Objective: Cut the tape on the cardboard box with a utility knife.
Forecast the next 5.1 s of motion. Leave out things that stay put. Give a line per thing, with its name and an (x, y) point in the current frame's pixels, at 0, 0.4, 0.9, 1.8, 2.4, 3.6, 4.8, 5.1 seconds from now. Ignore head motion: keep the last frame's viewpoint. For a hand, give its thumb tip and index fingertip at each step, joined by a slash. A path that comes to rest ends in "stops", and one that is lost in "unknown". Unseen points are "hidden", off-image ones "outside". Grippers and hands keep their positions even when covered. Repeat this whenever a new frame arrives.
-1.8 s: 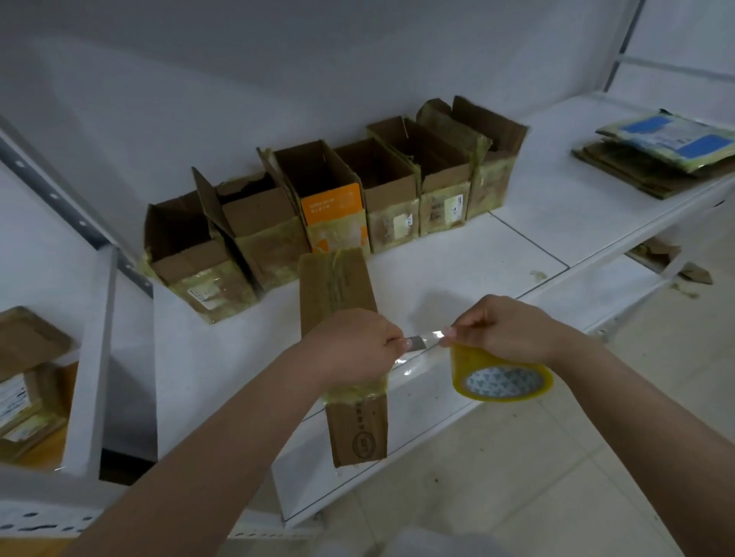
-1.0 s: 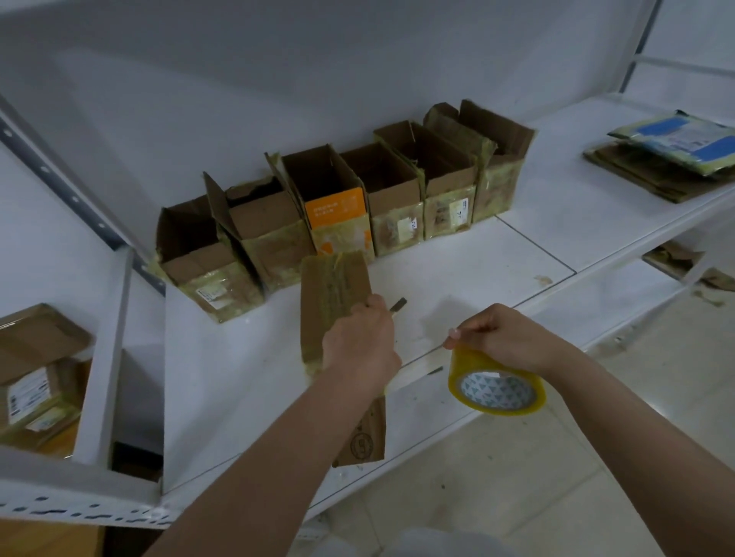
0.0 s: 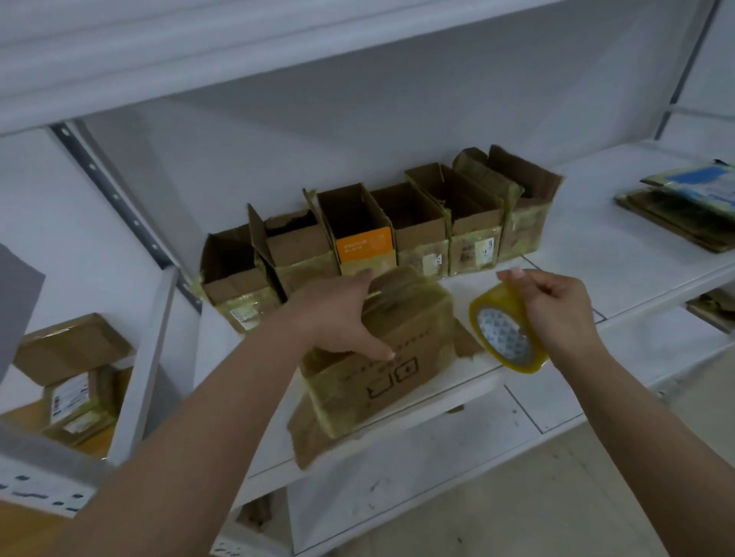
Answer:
narrow brown taped cardboard box: (381, 354) (394, 347) (401, 354) (403, 363) (388, 365) stops
yellow packing tape roll: (508, 330) (502, 342) (482, 346) (498, 370) (502, 387) (474, 387) (473, 399) (473, 398)
yellow utility knife: (370, 295) (393, 331) (392, 361) (389, 324) (400, 336) (313, 366) (319, 405) (294, 408)
left hand: (394, 354)/(378, 270) (428, 383)/(402, 294) (405, 386)/(415, 329) (425, 316)/(409, 309) (433, 323)/(424, 348) (344, 356)/(335, 386) (344, 388)/(347, 415) (329, 388)/(317, 414)
right hand: (512, 260)/(495, 271) (503, 275)/(488, 292) (478, 278)/(463, 294) (466, 301)/(453, 311) (487, 354)/(461, 304) (430, 376)/(401, 357) (409, 384)/(398, 357) (409, 388)/(397, 362)

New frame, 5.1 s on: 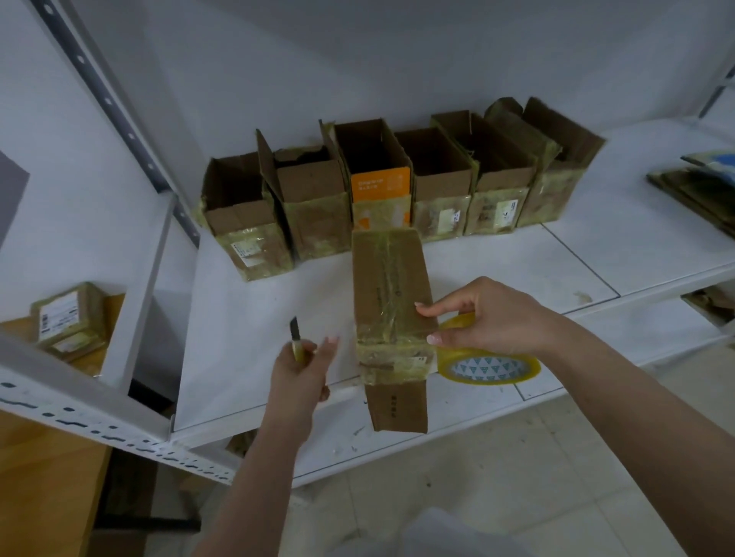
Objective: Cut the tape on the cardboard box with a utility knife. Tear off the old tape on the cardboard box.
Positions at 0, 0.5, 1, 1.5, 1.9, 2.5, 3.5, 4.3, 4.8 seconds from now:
yellow packing tape roll: (487, 356) (495, 336) (545, 365) (594, 373) (603, 398) (613, 362) (525, 261) (483, 268) (483, 268)
yellow utility knife: (297, 348) (437, 276) (439, 282) (464, 326) (437, 291) (423, 275) (392, 274) (290, 326) (271, 339)
left hand: (335, 331)/(320, 356) (440, 273)/(429, 324) (433, 282)/(423, 314) (457, 318)/(434, 349) (437, 286)/(424, 316) (463, 268)/(434, 291) (411, 261)/(424, 286) (312, 316)/(294, 308) (390, 351)/(387, 311)
right hand: (421, 340)/(411, 312) (454, 342)/(420, 300) (476, 342)/(460, 339) (479, 320)/(482, 337) (501, 335)/(497, 352) (506, 289)/(492, 295) (519, 256)/(520, 243) (401, 309)/(399, 290) (405, 344)/(409, 303)

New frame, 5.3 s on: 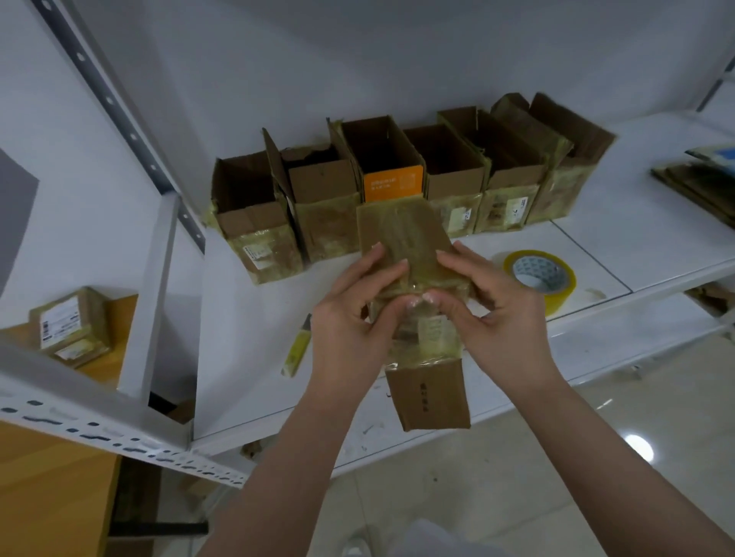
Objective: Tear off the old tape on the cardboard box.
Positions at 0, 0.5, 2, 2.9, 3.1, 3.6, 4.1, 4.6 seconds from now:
narrow brown taped cardboard box: (411, 299) (412, 273) (421, 279) (434, 296) (434, 299) (435, 299) (434, 318) (461, 241)
left hand: (407, 296)/(398, 256) (392, 186)/(347, 131) (354, 157)/(377, 151) (400, 196)/(414, 179) (405, 196)/(421, 181) (405, 208)/(413, 157) (348, 192)/(401, 193) (488, 271)/(447, 195)
right hand: (432, 292)/(439, 252) (456, 187)/(480, 143) (567, 133)/(500, 112) (482, 199)/(469, 168) (458, 220)/(454, 169) (440, 225)/(433, 203) (493, 354)/(462, 208) (532, 167)/(505, 200)

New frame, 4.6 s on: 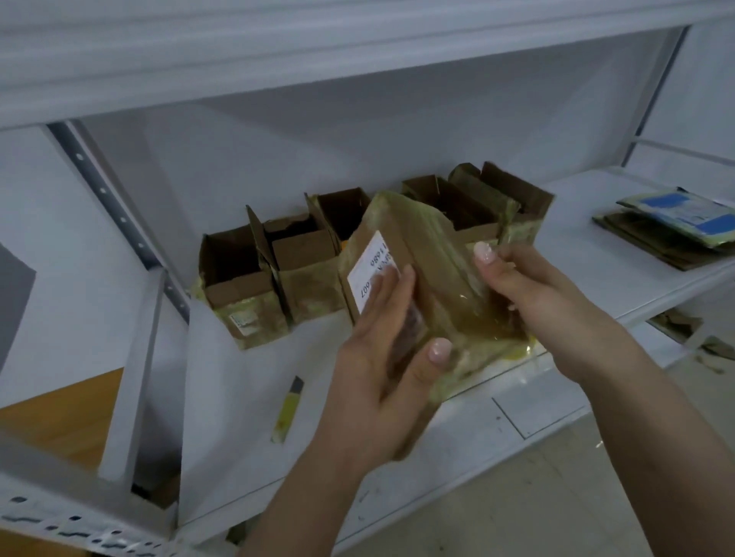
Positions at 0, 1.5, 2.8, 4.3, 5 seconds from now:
narrow brown taped cardboard box: (427, 304) (432, 359) (431, 369) (434, 395) (403, 343)
left hand: (447, 333)/(411, 266) (362, 284)/(357, 224) (393, 280)/(390, 269) (403, 311)/(408, 300) (326, 255)/(360, 258)
right hand: (472, 245)/(461, 265) (476, 271)/(466, 240) (481, 270)/(438, 238) (424, 322)/(421, 298) (457, 321)/(447, 280)

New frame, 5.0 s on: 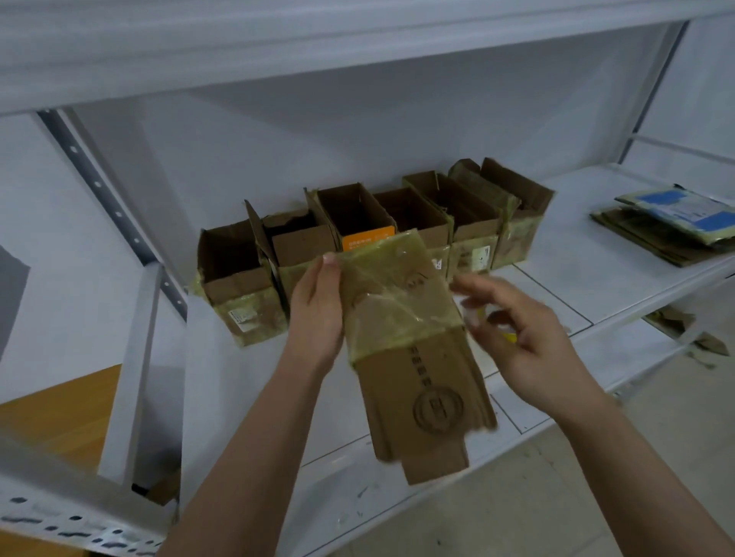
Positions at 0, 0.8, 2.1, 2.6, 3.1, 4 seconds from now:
narrow brown taped cardboard box: (408, 339) (415, 359) (686, 262) (613, 239) (545, 204) (524, 200)
left hand: (330, 250)/(364, 253) (392, 316)/(354, 313) (678, 248)/(665, 259) (607, 191)/(581, 201) (509, 212)/(513, 204) (661, 211)/(656, 202)
right hand: (463, 317)/(453, 276) (436, 330)/(452, 340) outside/(727, 240) (653, 237)/(643, 220) (572, 195)/(572, 190) (690, 220)/(692, 206)

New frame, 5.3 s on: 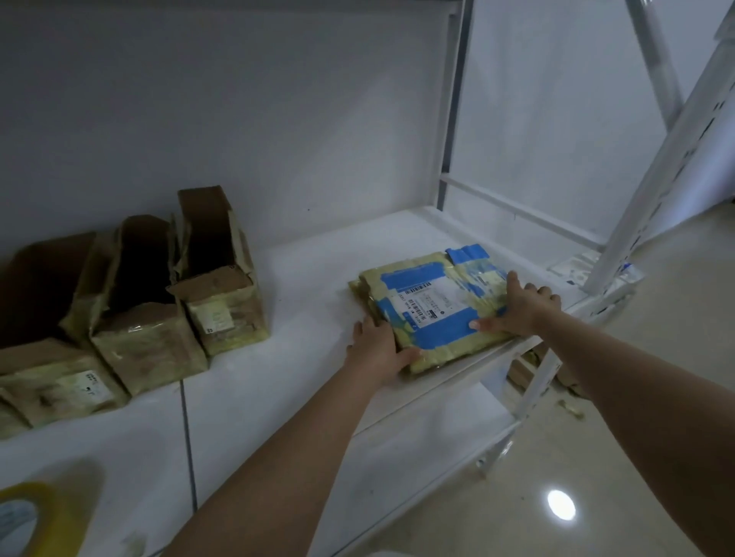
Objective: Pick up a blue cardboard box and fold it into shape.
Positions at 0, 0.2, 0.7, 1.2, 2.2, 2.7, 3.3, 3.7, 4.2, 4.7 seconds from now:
yellow packing tape roll: (29, 528) (29, 528) (29, 528) (29, 528) (29, 528) (29, 528) (29, 528) (11, 555) (114, 526) outside
blue cardboard box with label: (436, 301) (444, 287) (358, 272) (137, 332) outside outside outside outside outside outside
left hand: (419, 348)/(383, 320) (421, 327)/(404, 304) (285, 267)/(285, 262) (29, 329)/(76, 291) unknown
right hand: (465, 325)/(511, 271) (474, 315)/(522, 244) (436, 239)/(460, 247) (203, 344)/(224, 280) outside outside outside outside outside outside

